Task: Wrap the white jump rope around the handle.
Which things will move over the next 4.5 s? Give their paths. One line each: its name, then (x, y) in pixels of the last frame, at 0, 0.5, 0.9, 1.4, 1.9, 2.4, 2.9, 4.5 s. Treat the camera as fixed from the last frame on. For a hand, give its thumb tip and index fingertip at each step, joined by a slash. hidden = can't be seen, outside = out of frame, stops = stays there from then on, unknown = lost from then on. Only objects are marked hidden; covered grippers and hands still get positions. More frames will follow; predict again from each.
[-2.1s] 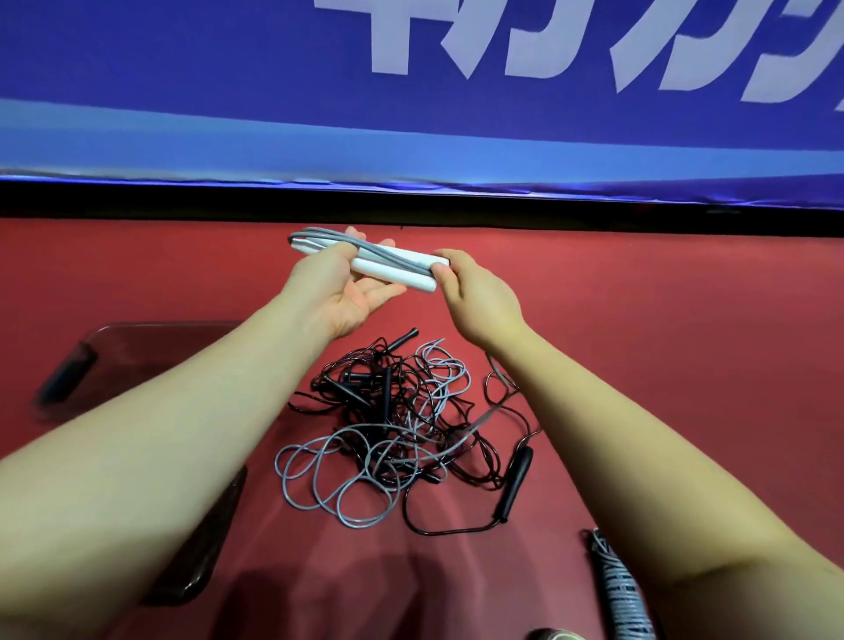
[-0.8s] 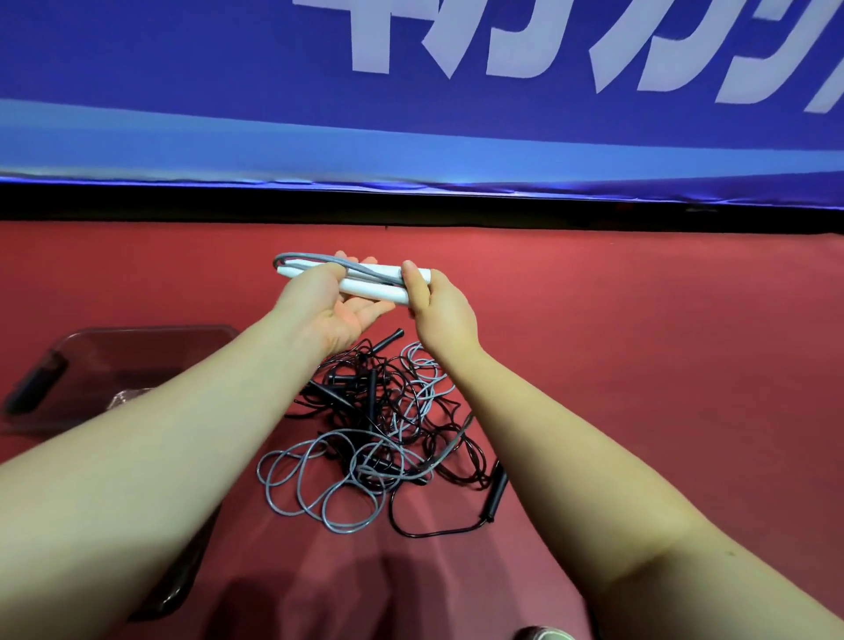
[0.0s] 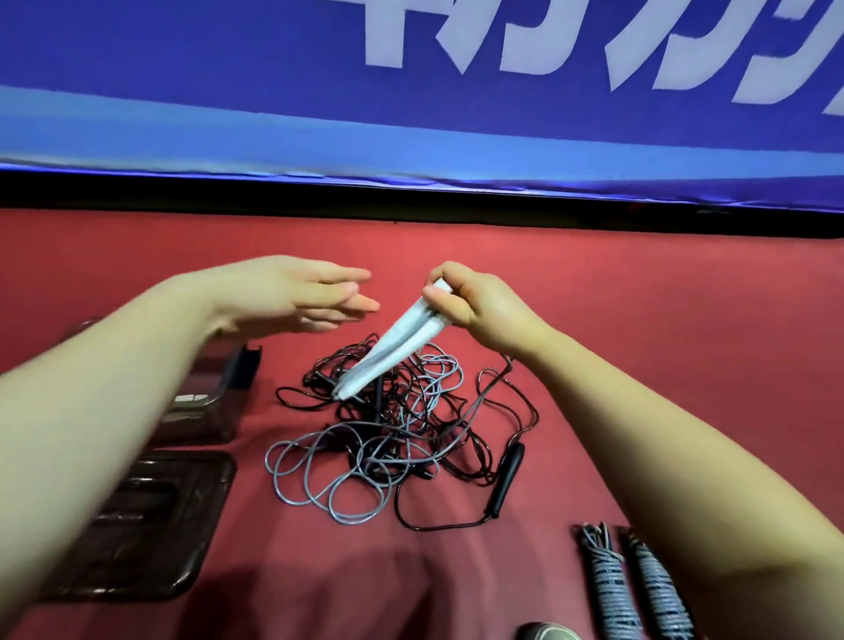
white-handled jump rope with gray cord: (393, 342) (387, 351) (388, 352) (385, 389) (392, 387) (346, 396) (361, 358) (423, 411)
right hand: (423, 289)/(424, 294) (415, 290)/(411, 283) (405, 310)/(415, 283) (458, 285)/(445, 279) (440, 280)/(430, 277) (425, 305)/(420, 312) (440, 320)/(420, 311) (447, 391)/(478, 393)

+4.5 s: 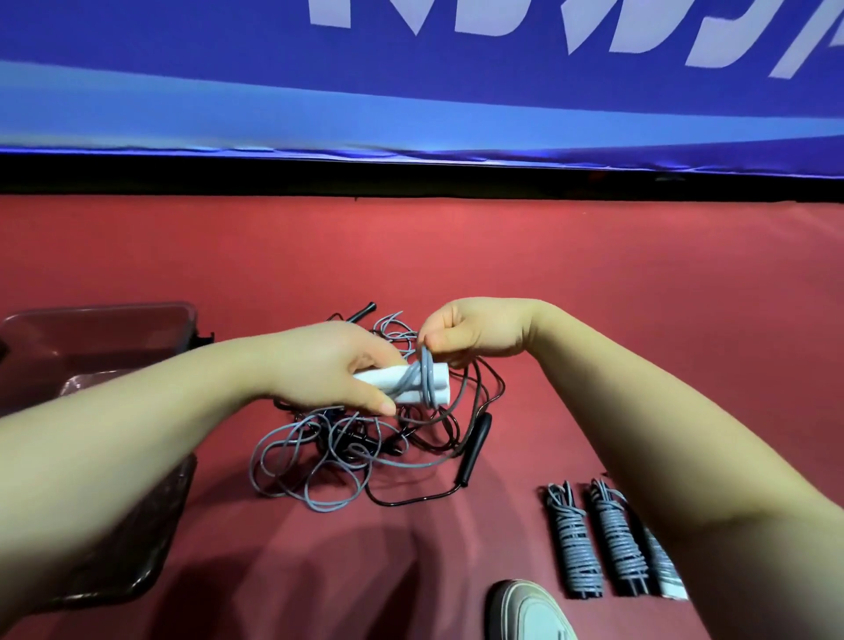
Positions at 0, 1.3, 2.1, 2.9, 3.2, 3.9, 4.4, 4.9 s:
white-handled jump rope with gray cord: (376, 387) (259, 261) (319, 272) (308, 284) (348, 337) (384, 350) (334, 317) (306, 276)
left hand: (400, 418)/(407, 398) (285, 248)/(285, 238) (348, 258)/(348, 242) (327, 295)/(330, 274) (362, 354)/(368, 335) (412, 384)/(413, 370) (364, 317)/(391, 278) (332, 261)/(340, 223)
right hand: (400, 365)/(432, 364) (386, 368)/(389, 379) (353, 303)/(351, 301) (339, 287)/(359, 301) (366, 303)/(386, 296) (407, 327)/(410, 334) (381, 309)/(388, 320) (368, 296)/(358, 316)

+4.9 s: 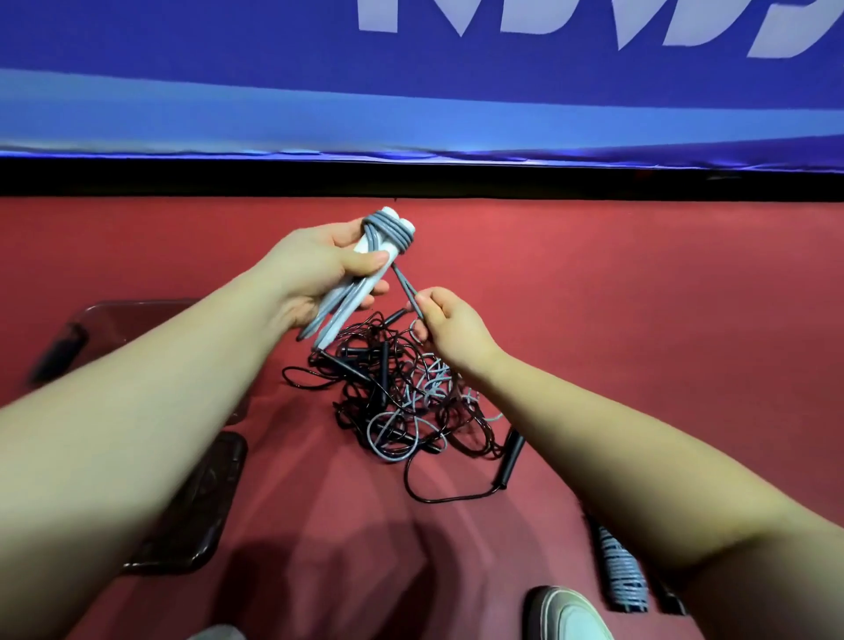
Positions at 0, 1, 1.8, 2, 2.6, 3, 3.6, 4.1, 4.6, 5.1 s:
white-handled jump rope with gray cord: (361, 274) (356, 270) (335, 266) (332, 270) (404, 335) (423, 343) (385, 277) (320, 279) (361, 268) (321, 253)
left hand: (387, 261)/(396, 224) (382, 256)/(382, 243) (357, 252)/(346, 227) (354, 264)/(348, 226) (423, 348)/(433, 320) (446, 367)/(446, 337) (411, 275)/(421, 255) (339, 269)/(346, 252) (390, 256)/(391, 249) (345, 237)/(344, 230)
right hand: (418, 295)/(408, 315) (396, 282)/(393, 280) (439, 307)/(430, 306) (414, 276)/(415, 271) (438, 281)/(441, 284) (460, 307)/(473, 318) (429, 299)/(426, 329) (517, 333)/(513, 316) (392, 296)/(402, 289) (436, 292)/(422, 297)

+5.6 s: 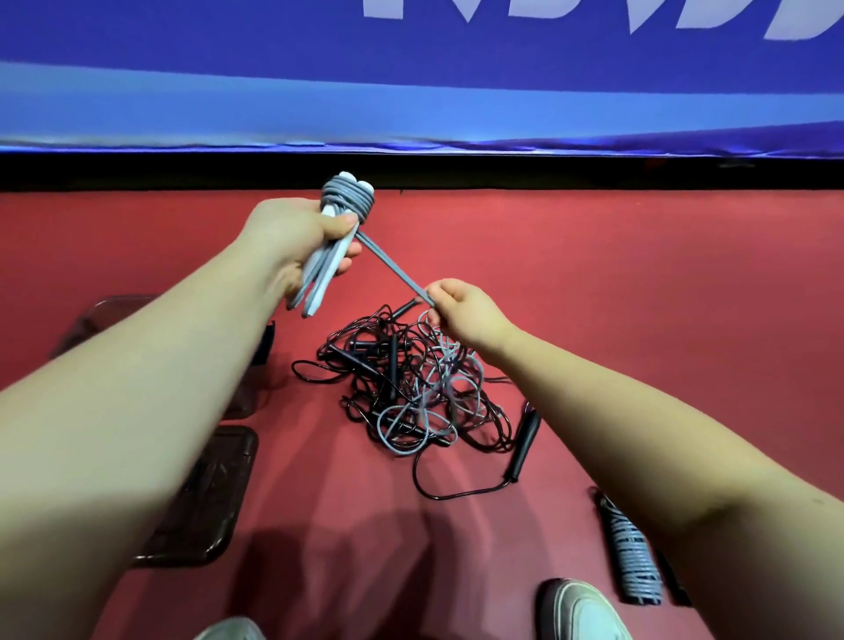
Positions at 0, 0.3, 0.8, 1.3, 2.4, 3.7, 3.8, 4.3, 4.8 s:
white-handled jump rope with gray cord: (332, 241) (338, 266) (396, 291) (445, 320) (340, 227) (320, 211) (306, 213) (351, 237) (340, 227)
left hand: (354, 223)/(352, 220) (357, 259)/(359, 238) (413, 312)/(390, 306) (470, 344)/(454, 302) (364, 210)/(361, 215) (344, 192)/(338, 204) (326, 187)/(319, 200) (378, 219)/(369, 231) (359, 209)/(347, 218)
right hand: (433, 288)/(424, 309) (410, 300)/(424, 310) (415, 252)/(417, 257) (467, 315)/(467, 320) (521, 340)/(505, 329) (484, 336)/(462, 330) (505, 348)/(488, 347) (389, 309)/(424, 252) (435, 294)/(408, 275)

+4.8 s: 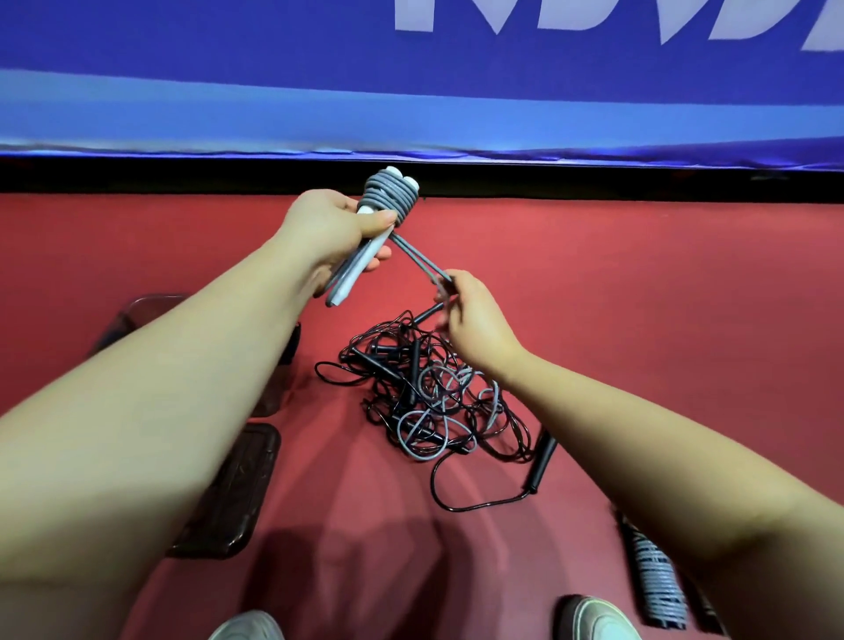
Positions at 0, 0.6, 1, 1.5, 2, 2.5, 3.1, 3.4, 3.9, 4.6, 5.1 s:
white-handled jump rope with gray cord: (372, 234) (359, 251) (408, 274) (437, 324) (449, 273) (425, 255) (407, 266) (407, 274) (406, 284) (441, 267) (455, 174)
left hand: (392, 216)/(381, 225) (376, 251)/(375, 243) (414, 300)/(416, 270) (451, 349)/(445, 296) (468, 286)/(460, 256) (440, 245)/(424, 228) (421, 258)/(398, 237) (420, 264)/(393, 240) (418, 280)/(404, 256) (409, 168)/(451, 261) (459, 215)/(453, 169)
right hand: (462, 301)/(435, 282) (441, 288)/(439, 293) (435, 259)/(447, 254) (454, 283)/(462, 295) (464, 282)/(454, 301) (417, 284)/(412, 306) (455, 284)/(445, 297) (448, 300)/(441, 311) (436, 292)/(447, 288) (469, 278)/(458, 264) (449, 201)/(463, 237)

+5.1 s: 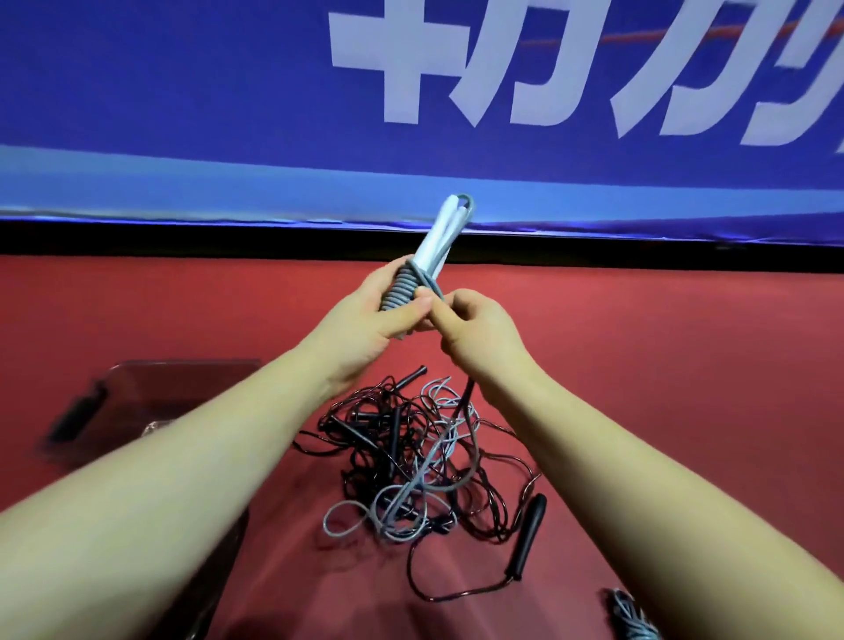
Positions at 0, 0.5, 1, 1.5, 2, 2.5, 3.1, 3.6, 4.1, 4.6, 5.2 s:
white-handled jump rope with gray cord: (423, 264) (410, 271) (398, 290) (414, 286) (450, 322) (440, 430) (423, 345) (419, 344) (431, 328) (438, 332) (437, 315)
left hand: (427, 300)/(422, 258) (401, 285)/(405, 250) (382, 293)/(393, 261) (392, 282)/(405, 267) (430, 319)/(444, 301) (446, 442)/(450, 412) (422, 359)/(426, 334) (420, 356)/(423, 317) (426, 343)/(428, 308) (426, 338)/(434, 307) (427, 312)/(431, 290)
right hand: (417, 287)/(431, 322) (440, 290)/(434, 315) (435, 295)/(417, 315) (442, 304)/(422, 297) (461, 348)/(454, 370) (459, 383)/(470, 397) (447, 363)/(427, 357) (449, 342)/(439, 332) (454, 343)/(446, 346) (462, 328)/(448, 328) (447, 330)/(438, 320)

